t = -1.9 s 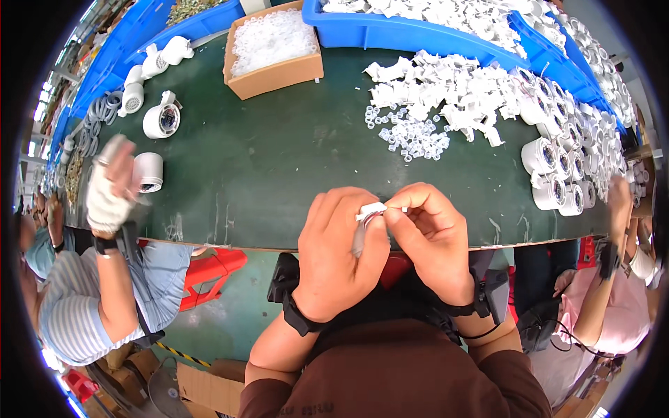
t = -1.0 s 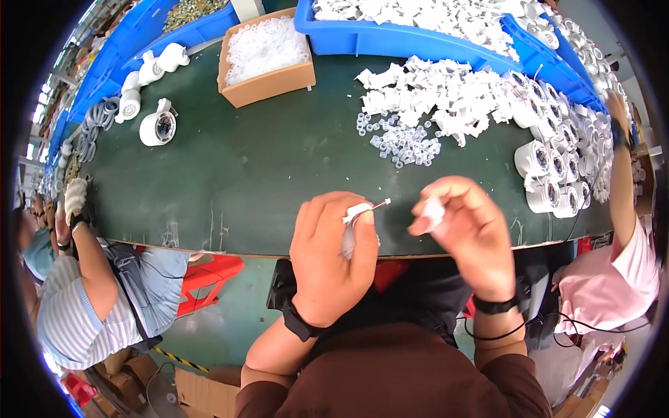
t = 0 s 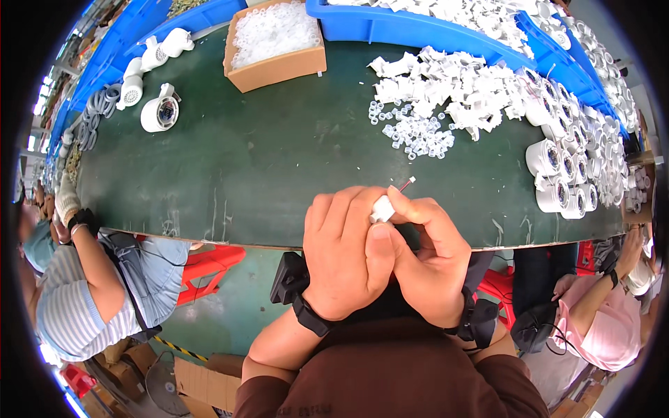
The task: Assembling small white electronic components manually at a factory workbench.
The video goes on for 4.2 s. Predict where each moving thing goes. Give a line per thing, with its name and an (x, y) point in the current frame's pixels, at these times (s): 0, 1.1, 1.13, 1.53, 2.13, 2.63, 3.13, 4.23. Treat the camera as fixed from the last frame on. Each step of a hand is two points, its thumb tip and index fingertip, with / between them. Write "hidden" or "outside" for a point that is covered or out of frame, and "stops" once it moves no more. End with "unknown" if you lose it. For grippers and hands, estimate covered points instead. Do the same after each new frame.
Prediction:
white cylindrical housing: (376, 219) (384, 228) (384, 228) (399, 221) (392, 227) (384, 233) (239, 167) (196, 119)
white cylindrical housing: (544, 158) (544, 158) (544, 158) (544, 158) (544, 158) (544, 158) (544, 158) (393, 230)
small white plastic cover: (384, 209) (394, 213) (394, 213) (404, 215) (396, 217) (395, 215) hidden hidden
clear plastic ring: hidden (453, 141) (454, 141) (418, 208) (403, 213) hidden hidden hidden
left hand: (389, 225)/(382, 193) (389, 224)/(393, 200) (390, 225)/(395, 200) (398, 228)/(404, 199) (397, 225)/(396, 197) (391, 226)/(392, 215) (278, 182)/(222, 138) (399, 237)/(397, 187)
right hand: (383, 234)/(390, 191) (456, 145)/(454, 138) (460, 146)/(457, 139) (430, 212)/(422, 191) (408, 217)/(402, 201) (409, 212)/(401, 204) (516, 165)/(541, 151) (411, 248)/(406, 207)

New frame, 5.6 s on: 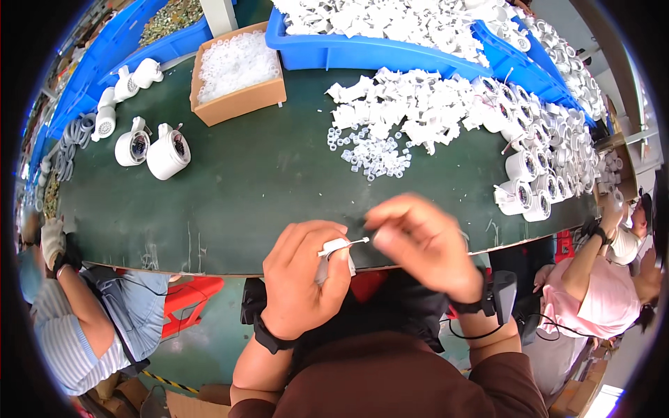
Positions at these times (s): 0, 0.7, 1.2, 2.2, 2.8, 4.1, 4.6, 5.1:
white cylindrical housing: (334, 261) (353, 277) (347, 269) (331, 247) (329, 261) (346, 259) (345, 262) (341, 263)
small white plastic cover: hidden (430, 207) (360, 226) (348, 239) (336, 240) (353, 245) (348, 248) (353, 244)
left hand: (344, 250)/(342, 237) (352, 254)/(359, 248) (345, 251)/(355, 245) (334, 249)/(334, 213) (346, 252)/(338, 222) (351, 253)/(345, 230) (351, 253)/(347, 233) (349, 252)/(346, 243)
right hand: (385, 229)/(382, 218) (435, 202)/(433, 188) (378, 241)/(363, 210) (350, 259)/(342, 220) (346, 257)/(344, 227) (372, 247)/(360, 234) (362, 240)/(359, 230) (367, 239)/(357, 232)

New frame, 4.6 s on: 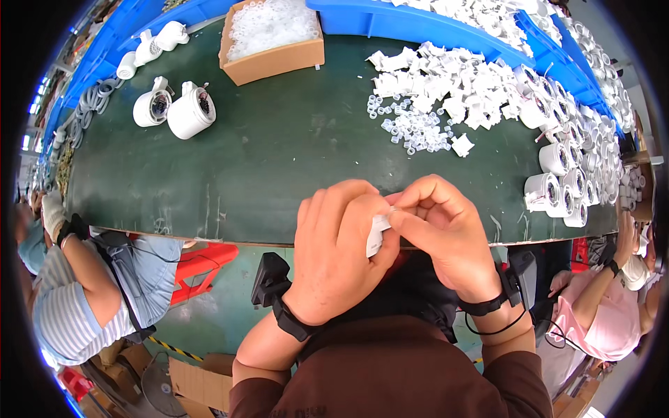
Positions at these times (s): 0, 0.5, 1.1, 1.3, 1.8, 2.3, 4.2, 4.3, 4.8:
white cylindrical housing: (375, 237) (371, 239) (175, 149) stops
white cylindrical housing: (541, 191) (541, 191) (541, 191) (540, 198) (384, 207) (364, 223) (366, 211) (367, 211) (373, 217)
small white plastic cover: (462, 145) (462, 145) (462, 145) (462, 145) (462, 145) (462, 145) (387, 218) (386, 217) (378, 214)
left hand: (382, 228)/(382, 206) (380, 227)/(380, 217) (259, 191)/(222, 149) (321, 217)/(307, 175) (397, 226)/(371, 168) (375, 226)/(373, 197) (366, 215)/(372, 184) (366, 216)/(372, 184) (377, 226)/(374, 193)
right hand: (397, 216)/(394, 204) (401, 215)/(391, 206) (553, 201)/(568, 169) (528, 212)/(546, 172) (397, 265)/(401, 187) (398, 231)/(391, 215) (386, 240)/(386, 199) (384, 240)/(385, 199) (375, 240)/(386, 207)

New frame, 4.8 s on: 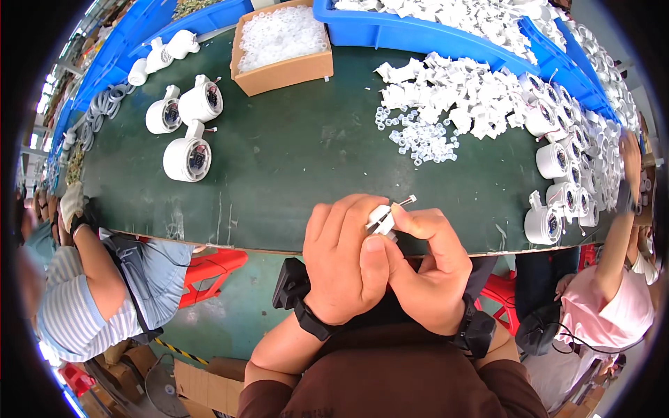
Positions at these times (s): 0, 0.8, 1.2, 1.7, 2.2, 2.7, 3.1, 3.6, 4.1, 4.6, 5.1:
white cylindrical housing: (378, 226) (371, 245) (381, 242) (379, 242) (386, 241) (381, 245) (251, 172) (224, 132) stops
white cylindrical housing: (542, 224) (542, 224) (542, 224) (542, 224) (542, 224) (542, 224) (542, 224) (493, 224) (396, 229) (397, 232) (387, 237)
clear plastic ring: hidden hidden (450, 157) (401, 226) (401, 224) (400, 222) hidden hidden hidden hidden hidden
left hand: (383, 234)/(381, 202) (383, 238)/(382, 217) (385, 236)/(389, 214) (386, 236)/(386, 213) (392, 235)/(389, 220) (387, 234)/(389, 225) (297, 187)/(244, 135) (426, 260)/(428, 217) (389, 234)/(391, 199) (386, 226)/(390, 213) (391, 226)/(389, 219)
right hand: (381, 248)/(392, 216) (411, 218)/(408, 210) (453, 164)/(457, 156) (408, 231)/(398, 219) (405, 227)/(400, 217) (405, 219)/(395, 211) (498, 221)/(523, 196) (464, 244)/(498, 201) (435, 221)/(425, 209) (404, 224)/(402, 211) (481, 120)/(484, 97)

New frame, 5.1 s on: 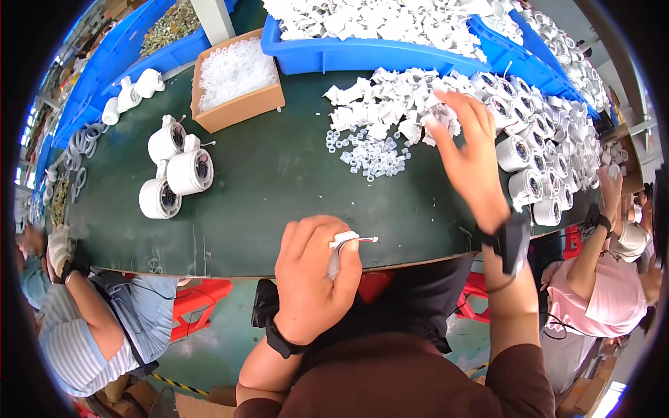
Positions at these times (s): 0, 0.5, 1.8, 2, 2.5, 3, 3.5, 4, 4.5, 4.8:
white cylindrical housing: (338, 255) (336, 255) (346, 282) (339, 279) (312, 255) (327, 243) (331, 249) (332, 263) (343, 264) (346, 261)
small white plastic cover: hidden hidden (374, 221) (368, 235) (379, 231) (349, 242) (338, 238) (343, 244) (356, 248) (357, 244)
bunch of white plastic covers: (441, 119) (436, 153) (458, 160) stops
clear plastic ring: hidden hidden hidden hidden hidden hidden hidden hidden (415, 169) (388, 231)
left hand: (351, 243)/(348, 236) (346, 244)/(343, 234) (338, 239)/(360, 234) (334, 245)/(350, 241) (327, 241)/(329, 230) (330, 246)/(330, 211) (343, 256)/(336, 221) (347, 258)/(343, 235) (350, 257)/(351, 236) (352, 256)/(350, 235)
right hand: (433, 127)/(434, 103) (445, 159)/(440, 133) (384, 230)/(383, 182) (379, 245)/(364, 222) (378, 252)/(361, 216) (350, 262)/(340, 219) (347, 258)/(340, 221) (364, 248)/(358, 239) (424, 175)/(427, 169) (397, 231)/(388, 221)

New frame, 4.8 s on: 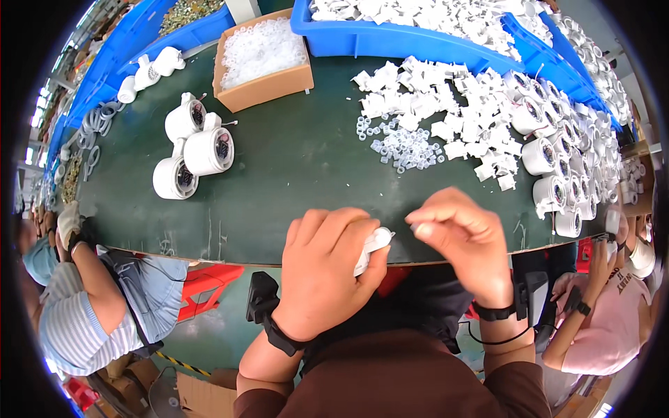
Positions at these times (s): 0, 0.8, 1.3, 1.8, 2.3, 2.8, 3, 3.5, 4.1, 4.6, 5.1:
white cylindrical housing: (368, 254) (368, 255) (365, 257) (232, 161) (188, 129) stops
white cylindrical housing: (549, 192) (549, 192) (549, 192) (549, 192) (538, 193) (479, 219) (398, 230) (365, 248) (364, 240) (353, 251) (371, 273)
small white plastic cover: hidden hidden hidden hidden hidden hidden hidden hidden hidden (452, 150) (419, 200)
clear plastic ring: (413, 226) (394, 230) (381, 233) hidden hidden hidden hidden hidden hidden hidden hidden
left hand: (373, 249)/(374, 227) (375, 247)/(370, 231) (374, 245)/(372, 236) (242, 159)/(242, 128) (236, 167)/(219, 129) (410, 281)/(417, 232) (412, 261)/(392, 201) (375, 245)/(375, 214) (369, 239)/(368, 224) (365, 240)/(365, 232) (365, 242)/(381, 244)
right hand: (421, 226)/(414, 216) (383, 239)/(376, 228) (386, 231)/(376, 221) (535, 207)/(554, 188) (532, 198)/(551, 180) (482, 226)/(496, 196) (426, 237)/(403, 207) (376, 246)/(370, 221) (382, 231)/(376, 228) (452, 176)/(448, 157) (428, 210)/(420, 172)

